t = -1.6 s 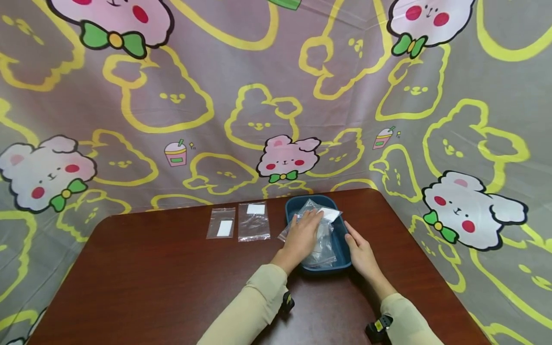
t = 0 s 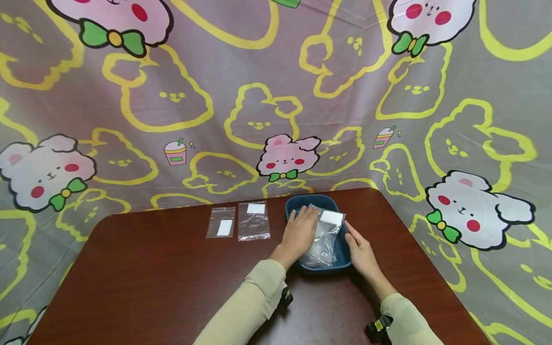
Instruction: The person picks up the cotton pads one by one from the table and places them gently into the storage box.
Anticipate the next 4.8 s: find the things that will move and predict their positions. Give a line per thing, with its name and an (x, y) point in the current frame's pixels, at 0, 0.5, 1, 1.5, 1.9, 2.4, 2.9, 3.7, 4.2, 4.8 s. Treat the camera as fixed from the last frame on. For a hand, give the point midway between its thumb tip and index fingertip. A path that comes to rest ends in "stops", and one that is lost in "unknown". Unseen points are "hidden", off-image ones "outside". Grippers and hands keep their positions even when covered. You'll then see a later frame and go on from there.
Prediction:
small clear bag with white cotton pad: (221, 222) (221, 222) (221, 222) (221, 222) (221, 219) (221, 219) (221, 218) (220, 218) (216, 212) (210, 210)
left hand: (318, 216) (279, 207) (243, 214) (233, 215) (231, 219) (228, 219) (228, 220) (225, 217) (221, 209) (214, 210)

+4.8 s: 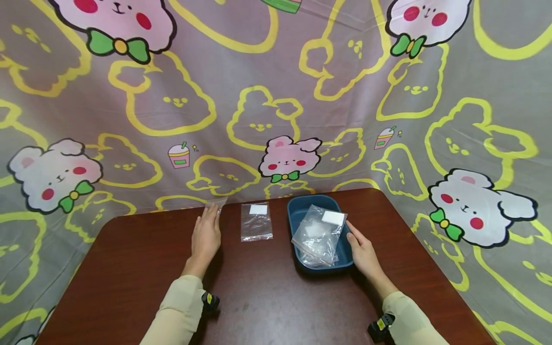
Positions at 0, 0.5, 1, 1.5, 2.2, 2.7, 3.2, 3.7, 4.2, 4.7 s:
small clear bag with white cotton pad: (213, 211) (228, 208) (264, 209) (299, 206) (316, 206) (322, 208) (319, 215) (316, 222) (313, 229) (313, 229)
left hand: (217, 210) (232, 209) (269, 207) (303, 208) (320, 208) (326, 211) (331, 213) (323, 214) (301, 210) (281, 209)

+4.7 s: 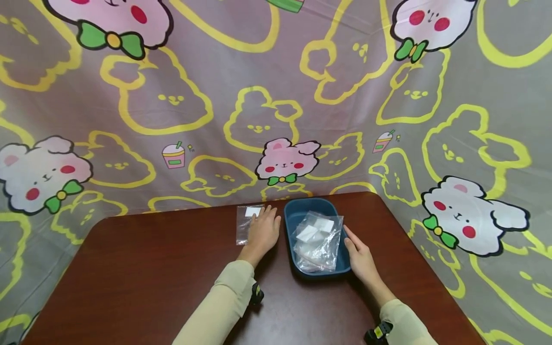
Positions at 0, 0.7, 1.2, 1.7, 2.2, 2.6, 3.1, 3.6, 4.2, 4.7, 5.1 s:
medium clear bag with white cotton pad: (248, 223) (252, 223) (252, 223) (253, 223) (252, 222) (249, 221) (246, 216) (246, 211) (272, 214) (306, 215) (314, 219)
left hand: (278, 212) (260, 212) (258, 217) (257, 217) (253, 221) (252, 217) (249, 211) (248, 205) (274, 209) (308, 213) (316, 216)

